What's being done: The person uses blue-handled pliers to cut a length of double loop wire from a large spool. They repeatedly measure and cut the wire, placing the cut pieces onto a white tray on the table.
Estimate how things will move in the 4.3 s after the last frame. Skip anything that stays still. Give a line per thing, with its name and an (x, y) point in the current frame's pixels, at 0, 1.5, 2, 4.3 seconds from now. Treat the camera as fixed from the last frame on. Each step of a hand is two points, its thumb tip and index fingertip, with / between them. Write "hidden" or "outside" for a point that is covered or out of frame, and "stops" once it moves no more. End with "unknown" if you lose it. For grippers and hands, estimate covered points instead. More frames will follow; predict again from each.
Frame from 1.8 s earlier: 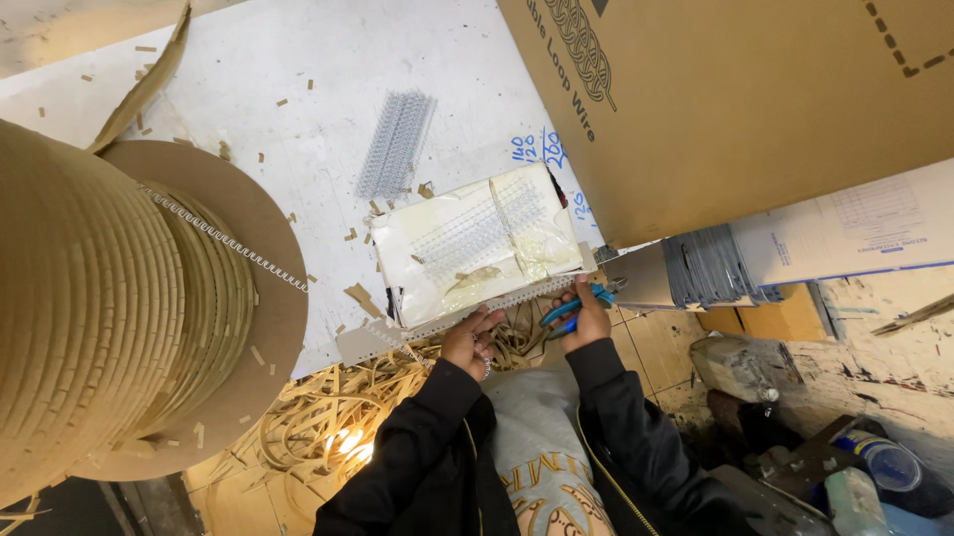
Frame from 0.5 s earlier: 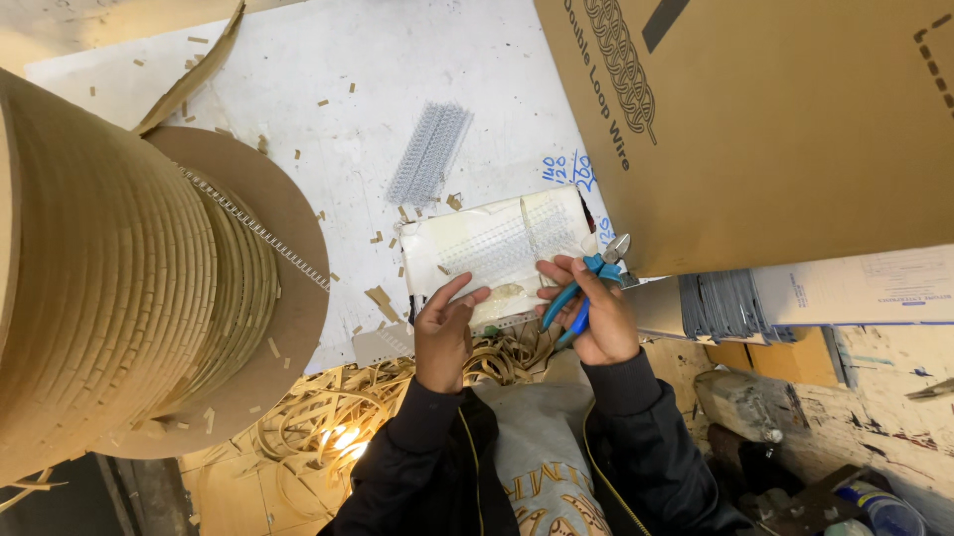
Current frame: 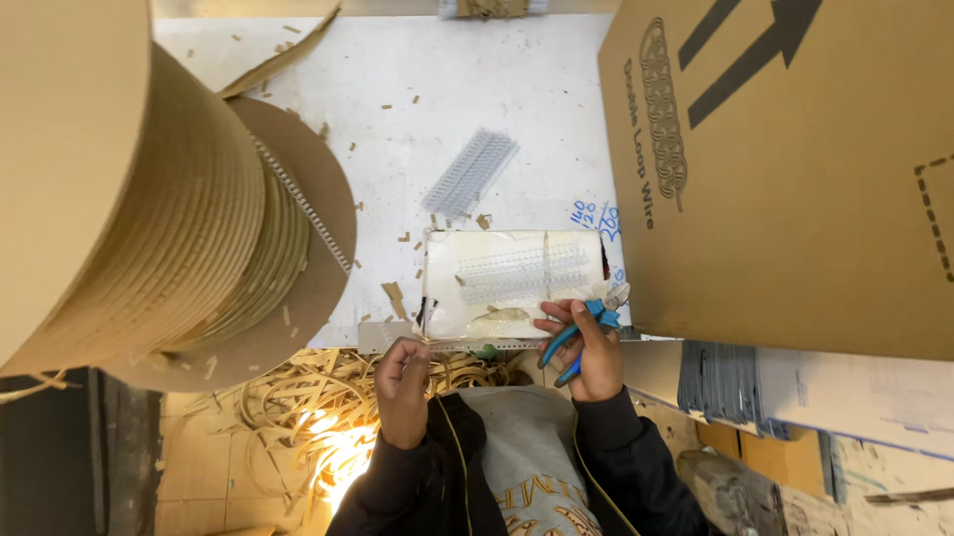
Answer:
blue-handled pliers: (592, 320) (582, 342) (577, 331) (519, 461)
large cardboard wire spool: (142, 216) (142, 216) (71, 158) (77, 148)
long strand of double loop wire: (316, 220) (316, 220) (329, 299) (350, 307)
brown paper strip: hidden (171, 319) (239, 361) (372, 335)
left hand: (423, 352)/(427, 369) (146, 326)/(154, 332) (206, 370)/(227, 362) (292, 364)/(285, 356)
right hand: (577, 308)/(559, 305) (563, 329)/(548, 333) (561, 312)/(551, 319) (500, 454)/(499, 471)

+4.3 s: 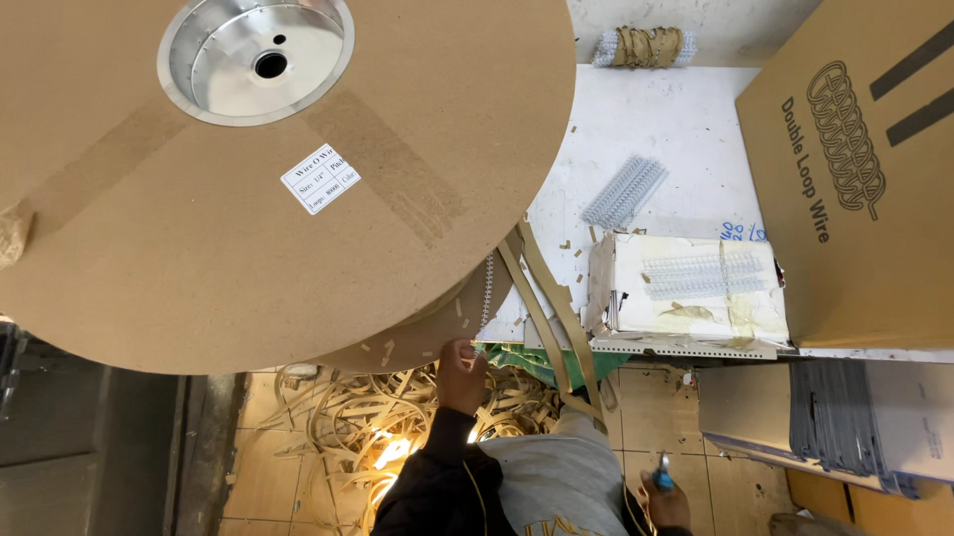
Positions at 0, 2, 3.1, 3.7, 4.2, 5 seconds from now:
blue-handled pliers: (663, 476) (670, 422) (773, 390) (751, 375) (756, 387) (654, 385)
large cardboard wire spool: (291, 156) (312, 198) (392, 202) stops
long strand of double loop wire: (483, 316) (223, 506) (680, 420) (606, 358) (605, 376) (641, 404)
left hand: (479, 351)/(470, 344) (136, 268)/(110, 258) (704, 432)/(692, 457) (641, 355)/(639, 374) (647, 361)/(654, 376) (663, 354)/(662, 370)
right hand: (644, 468)/(640, 486) (656, 431)/(655, 437) (749, 373)/(756, 378) (731, 360)/(735, 365) (735, 366)/(727, 384) (645, 393)/(651, 400)

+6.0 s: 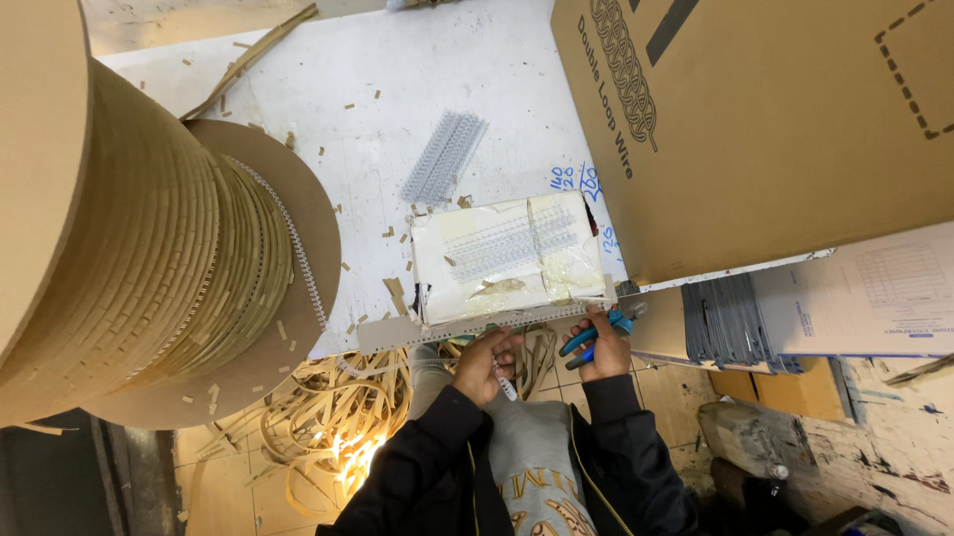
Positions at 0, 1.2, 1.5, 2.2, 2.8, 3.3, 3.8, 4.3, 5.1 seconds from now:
blue-handled pliers: (607, 326) (604, 296) (592, 284) (556, 348) (616, 323) (548, 344) (517, 351) (516, 353) (597, 334)
long strand of double loop wire: (505, 386) (472, 364) (474, 357) (524, 356) (497, 337) (490, 363) (492, 375) (501, 377) (508, 381)
short white loop wire piece: (546, 320) (510, 291) (514, 263) (514, 263) (514, 263) (514, 263) (514, 263) (514, 263) hidden
left hand: (509, 329)/(515, 333) (475, 303)/(480, 284) (467, 305)/(468, 279) (533, 332)/(544, 362) (500, 341)/(498, 356) (497, 331)/(505, 347) (491, 331)/(503, 342) (511, 323)/(506, 347) (516, 338)/(520, 337)
right hand: (591, 305)/(588, 316) (589, 283)/(577, 274) (575, 273)/(564, 262) (531, 346)/(532, 352) (594, 306)/(603, 309) (533, 344)/(534, 351) (509, 363)/(517, 353) (510, 361)/(517, 368) (582, 315)/(580, 324)

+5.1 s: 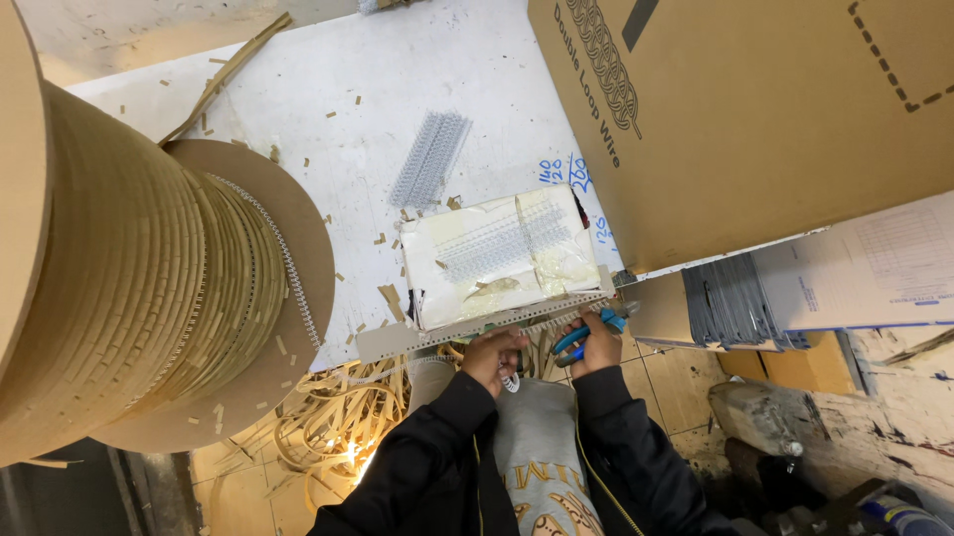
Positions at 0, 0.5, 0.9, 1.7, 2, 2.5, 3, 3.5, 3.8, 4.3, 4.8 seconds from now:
blue-handled pliers: (596, 326) (593, 299) (574, 276) (579, 331) (606, 318) (603, 317) (520, 350) (521, 349) (576, 324) (607, 324) (598, 291)
long strand of double loop wire: (510, 380) (480, 372) (478, 361) (531, 356) (511, 351) (490, 334) (493, 378) (502, 378) (509, 382) (511, 385) (482, 370)
short white loop wire piece: (543, 322) (513, 275) (509, 259) (509, 259) (509, 259) (509, 259) (509, 259) (509, 259) hidden hidden hidden
short white loop wire piece: hidden hidden hidden hidden hidden hidden hidden hidden (535, 316) (551, 323) (509, 285)
left hand: (515, 336)/(519, 334) (470, 307)/(475, 291) (458, 298)/(461, 276) (533, 340)/(540, 362) (509, 367)/(512, 381) (492, 326)/(498, 352) (493, 334)/(503, 336) (511, 321)/(508, 339) (513, 326)/(515, 332) (515, 335)/(524, 333) (471, 304)/(468, 281)
right hand: (580, 308)/(579, 318) (576, 281)/(564, 275) (556, 260)/(541, 258) (558, 319)/(566, 322) (588, 298)/(598, 302) (582, 301)/(587, 305) (514, 362)/(517, 349) (509, 358)/(521, 364) (554, 322)/(555, 339) (586, 312)/(588, 316) (578, 277)/(570, 268)

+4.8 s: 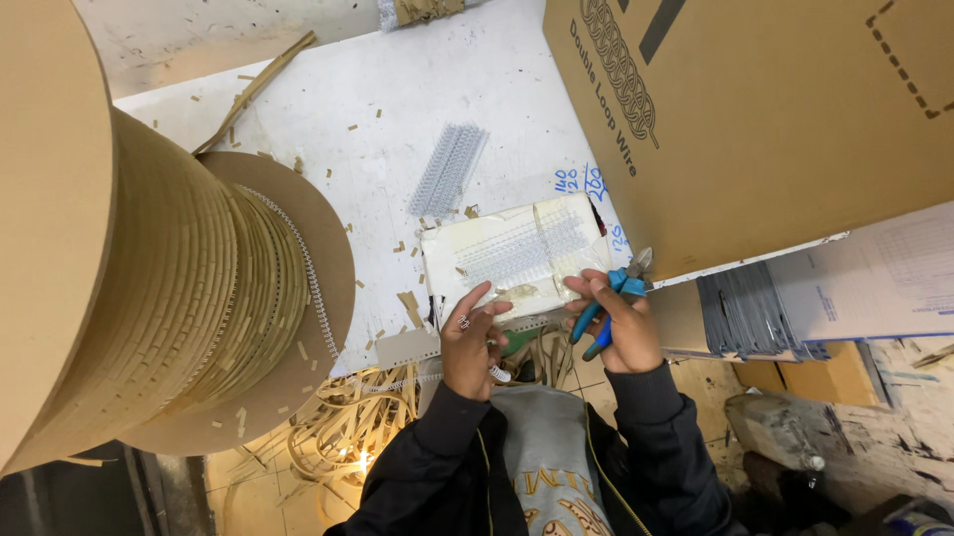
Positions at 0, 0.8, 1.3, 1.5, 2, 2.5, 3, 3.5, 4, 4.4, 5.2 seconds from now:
blue-handled pliers: (614, 293) (574, 342) (622, 320) (621, 320) (535, 354) (535, 354) (586, 334) (612, 325) (615, 323) (619, 321) (645, 321)
long strand of double loop wire: (499, 372) (534, 360) (506, 348) (505, 344) (504, 383) (514, 384) (517, 377) (522, 377) (520, 381) (524, 382) (505, 380)
short white loop wire piece: (525, 289) (528, 270) (528, 270) (528, 270) (528, 270) (528, 270) hidden hidden hidden hidden hidden
left hand: (489, 307)/(485, 284) (541, 347)/(546, 357) (508, 355)/(512, 363) (507, 339)/(512, 356) (511, 336)/(521, 346) (523, 326)/(524, 338) (518, 325)/(520, 334) (523, 331)/(522, 333) (525, 332)/(522, 336) (528, 343)/(528, 338) (526, 338)/(532, 325)
right hand: (594, 280)/(585, 271) (549, 340)/(554, 347) (601, 302)/(608, 307) (600, 303)/(607, 307) (522, 365)/(532, 354) (523, 362)/(533, 371) (558, 327)/(559, 345) (600, 302)/(597, 313) (601, 305)/(601, 313) (604, 303)/(603, 313) (619, 301)/(623, 302)

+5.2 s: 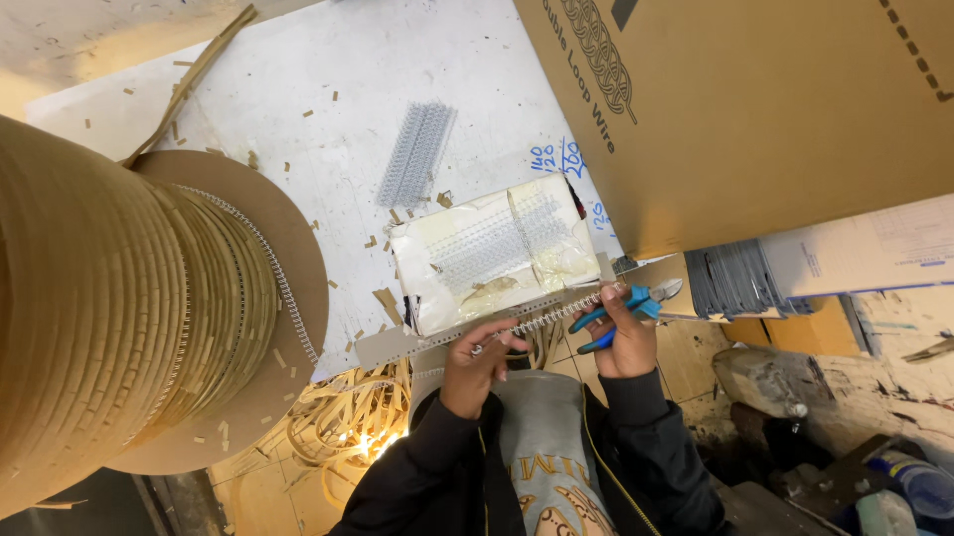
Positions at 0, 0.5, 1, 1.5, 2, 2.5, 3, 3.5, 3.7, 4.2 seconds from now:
blue-handled pliers: (629, 307) (585, 280) (561, 321) (597, 310) (608, 301) (545, 339) (520, 342) (578, 320) (593, 309) (603, 313)
long strand of double loop wire: (489, 380) (477, 372) (474, 380) (520, 343) (485, 330) (494, 367) (497, 371) (506, 374) (506, 378) (510, 385)
short white loop wire piece: (543, 320) (500, 269) (506, 264) (506, 264) (506, 264) (506, 264) (506, 264) hidden hidden hidden
left hand: (507, 336)/(513, 320) (463, 308)/(461, 282) (463, 317)/(479, 304) (529, 352)/(528, 362) (492, 333)/(493, 356) (500, 327)/(516, 333) (503, 321)/(510, 337) (509, 322)/(508, 325) (506, 322)/(508, 324) (516, 330)/(520, 329)
right hand: (602, 287)/(606, 288) (560, 273)/(554, 259) (526, 331)/(524, 321) (573, 301)/(575, 305) (586, 289)/(595, 290) (531, 342)/(535, 349) (509, 355)/(516, 354) (556, 317)/(555, 335) (582, 290)/(582, 299) (586, 296)/(585, 302)

